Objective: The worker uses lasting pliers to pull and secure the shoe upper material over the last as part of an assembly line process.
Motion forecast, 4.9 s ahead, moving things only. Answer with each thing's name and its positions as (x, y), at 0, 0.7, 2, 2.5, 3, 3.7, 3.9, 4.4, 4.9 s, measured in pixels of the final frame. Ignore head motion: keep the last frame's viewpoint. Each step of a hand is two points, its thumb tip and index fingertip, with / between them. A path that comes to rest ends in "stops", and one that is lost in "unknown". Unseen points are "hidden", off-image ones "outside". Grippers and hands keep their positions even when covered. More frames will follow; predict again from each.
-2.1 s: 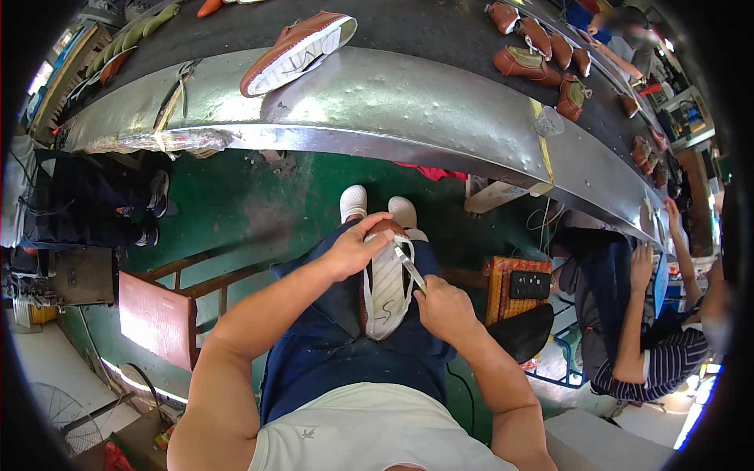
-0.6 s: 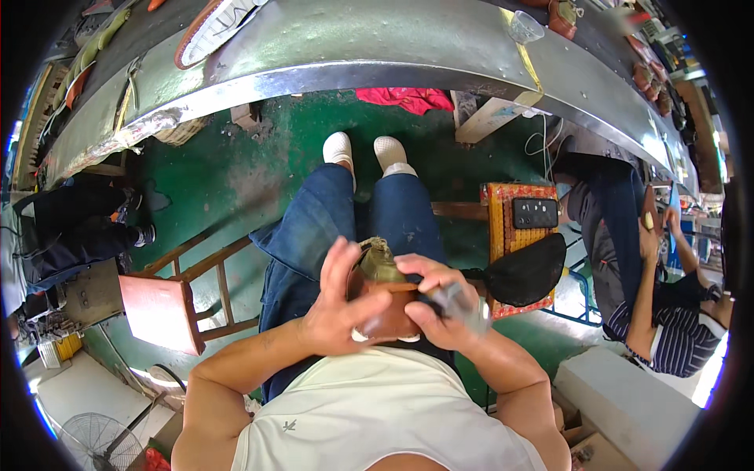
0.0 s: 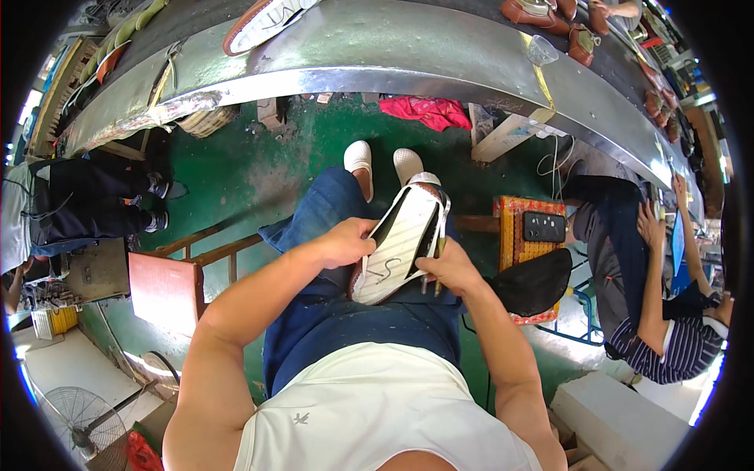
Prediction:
metal lasting pliers: (434, 250) (410, 264) (422, 248) (452, 252) (426, 253) (419, 242) (418, 240) (439, 220) (419, 228)
left hand: (377, 247)/(394, 234) (377, 232)/(379, 226) (378, 288)/(376, 227) (424, 199)/(409, 182) (384, 252)/(383, 236) (389, 239)/(377, 210) (388, 238)/(378, 205) (393, 237)/(404, 210) (393, 251)/(377, 209)
right hand: (417, 260)/(416, 251) (425, 288)/(433, 274) (432, 269)/(436, 269) (452, 282)/(447, 274) (444, 281)/(448, 262) (435, 261)/(438, 245) (415, 267)/(416, 270) (439, 237)/(435, 244) (421, 244)/(433, 251)

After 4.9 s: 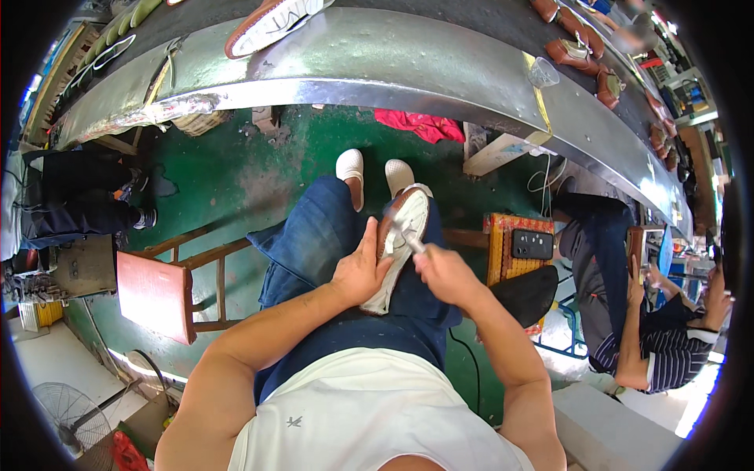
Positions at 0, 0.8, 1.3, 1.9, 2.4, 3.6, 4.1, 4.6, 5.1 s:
metal lasting pliers: (412, 241) (425, 257) (433, 238) (444, 251) (396, 268) (470, 231) (374, 254) (361, 232) (365, 239)
brown leather shoe on last: (396, 250) (395, 109) outside (444, 1) stops
brown leather shoe on last: (276, 25) (276, 25) (276, 25) (319, 155) (359, 273) (371, 252) (353, 251) stops
left hand: (385, 263)/(372, 220) (353, 136)/(354, 100) outside (312, 142)/(311, 138) (376, 278)/(378, 257) (411, 232)/(411, 202) (332, 232)/(325, 185) (320, 216)/(320, 187) (323, 209)/(325, 186)
right hand: (414, 258)/(424, 264) (433, 265)/(421, 274) (443, 246)/(423, 260) (435, 267)/(431, 265) (393, 289)/(410, 260) (450, 260)/(458, 249) (380, 289)/(368, 279) (362, 256)/(367, 242) (376, 272)/(385, 265)

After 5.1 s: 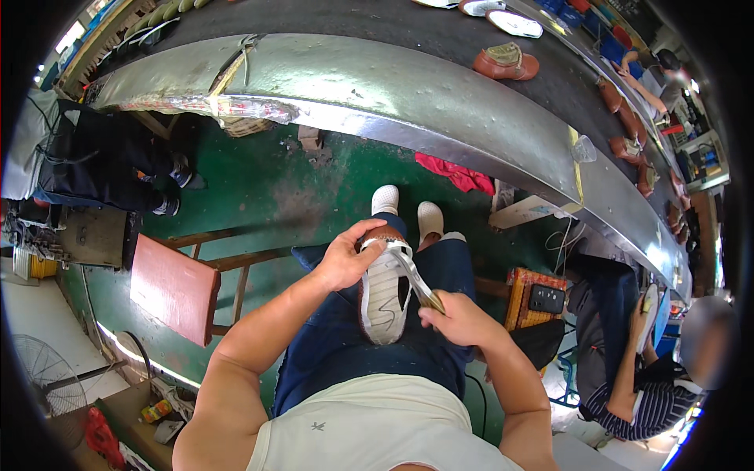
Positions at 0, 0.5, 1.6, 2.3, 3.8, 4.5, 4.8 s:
metal lasting pliers: (417, 280) (426, 251) (443, 322) (439, 307) (464, 298) (456, 313) (448, 304)
brown leather shoe on last: (384, 286) (384, 279) (430, 299) (426, 291) (439, 285) (422, 293) (422, 297)
left hand: (383, 246)/(386, 225) (368, 274)/(373, 227) (418, 281)/(421, 280) (407, 271)/(408, 276) (402, 318)/(411, 270) (415, 264)/(423, 263) (414, 283)/(413, 267)
right hand: (423, 311)/(430, 305) (407, 288)/(423, 279) (457, 345)/(464, 335) (449, 330)/(457, 318) (460, 321)/(457, 318) (463, 338)/(467, 311) (459, 327)/(467, 315)

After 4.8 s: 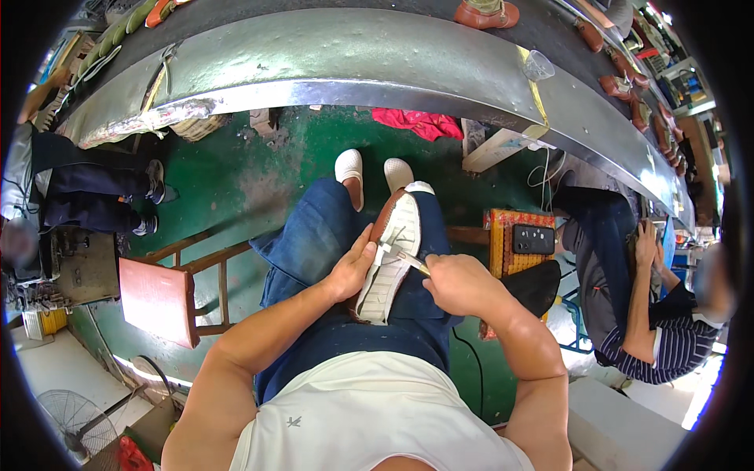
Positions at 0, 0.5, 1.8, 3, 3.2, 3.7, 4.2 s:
metal lasting pliers: (410, 260) (433, 266) (417, 305) (447, 274) (433, 269) (454, 245) (444, 248)
brown leather shoe on last: (388, 257) (387, 255) (396, 261) (383, 244) (384, 250) (376, 252) (374, 241)
left hand: (371, 243)/(372, 227) (400, 242)/(389, 224) (394, 283)/(380, 236) (365, 220)/(388, 229) (367, 225)/(391, 235) (357, 219)/(388, 231) (345, 206)/(384, 213)
right hand: (427, 285)/(435, 270) (434, 292)/(427, 292) (429, 319)/(433, 323) (440, 302)/(442, 295) (413, 296)/(422, 276) (437, 273)/(429, 271) (437, 271)/(435, 270)

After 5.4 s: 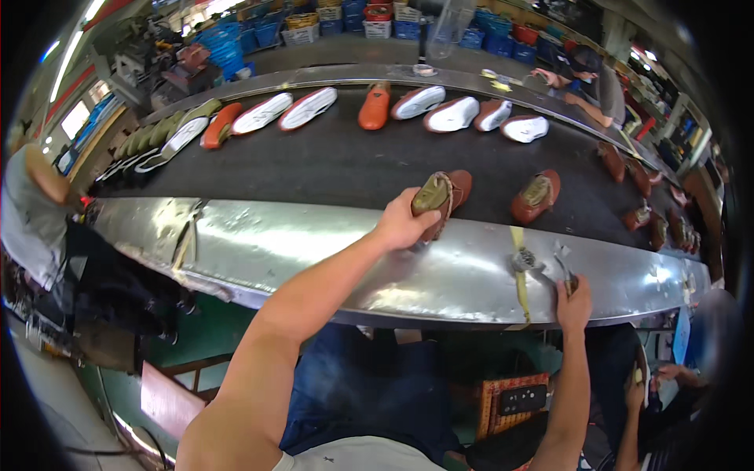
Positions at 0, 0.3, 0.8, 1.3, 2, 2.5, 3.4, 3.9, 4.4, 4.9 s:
metal lasting pliers: (565, 268) (560, 272) (566, 284) (570, 287) (558, 270) (570, 267) (391, 414) (388, 409) (387, 392) (407, 406)
brown leather shoe on last: (439, 203) (490, 186) (504, 190) stops
orange shoe on last: (375, 106) (375, 106) (375, 100) (339, 113) (311, 165) (271, 258) (325, 428) (335, 433) (340, 423) (344, 441)
orange shoe on last: (309, 108) (309, 108) (309, 108) (314, 105) (290, 148) (240, 222) (245, 250) stops
left hand: (436, 221)/(424, 192) (476, 194)/(475, 169) (384, 135)/(374, 114) (312, 120)/(299, 124) (314, 176)/(289, 174) (281, 272)/(268, 227) (348, 395)/(348, 358) (359, 404)/(364, 364) (363, 378)/(372, 359) (387, 375)/(392, 357)
right hand: (561, 284)/(576, 278) (555, 287)/(571, 280) (560, 299)/(575, 292) (564, 300)/(579, 292) (554, 281)/(568, 272) (559, 287)/(575, 279) (388, 436)/(389, 430) (385, 433)/(382, 428) (384, 412)/(391, 405) (405, 427)/(410, 418)

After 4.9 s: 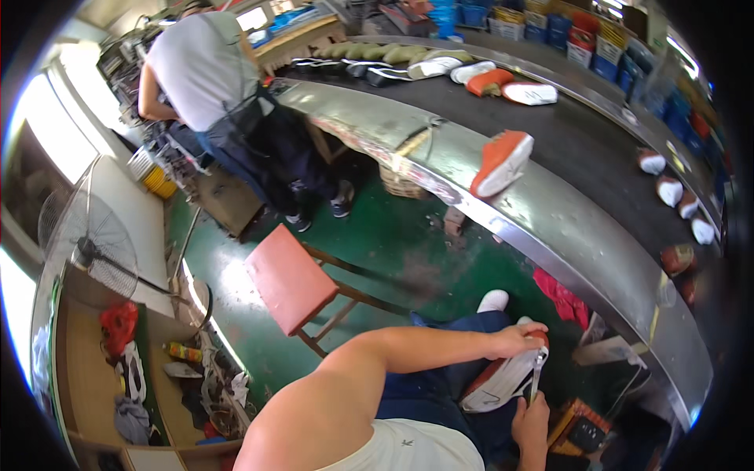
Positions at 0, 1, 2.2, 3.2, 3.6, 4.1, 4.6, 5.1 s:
metal lasting pliers: (535, 379) (529, 432) (561, 380) (508, 431) (488, 421) (506, 417) (542, 396) (525, 405)
orange shoe on last: (504, 374) (502, 400) stops
left hand: (540, 341)/(545, 330) (477, 432)/(500, 424) (502, 395)/(513, 367) (463, 420)/(489, 379) (486, 377)/(484, 377) (487, 400)/(506, 383) (484, 401)/(506, 386) (487, 408)/(510, 394)
right hand: (521, 399)/(529, 393) (506, 417)/(524, 412) (517, 398)/(546, 385) (504, 446)/(515, 433) (484, 443)/(496, 435) (501, 435)/(511, 432) (534, 409)/(523, 415) (518, 413)/(523, 412)

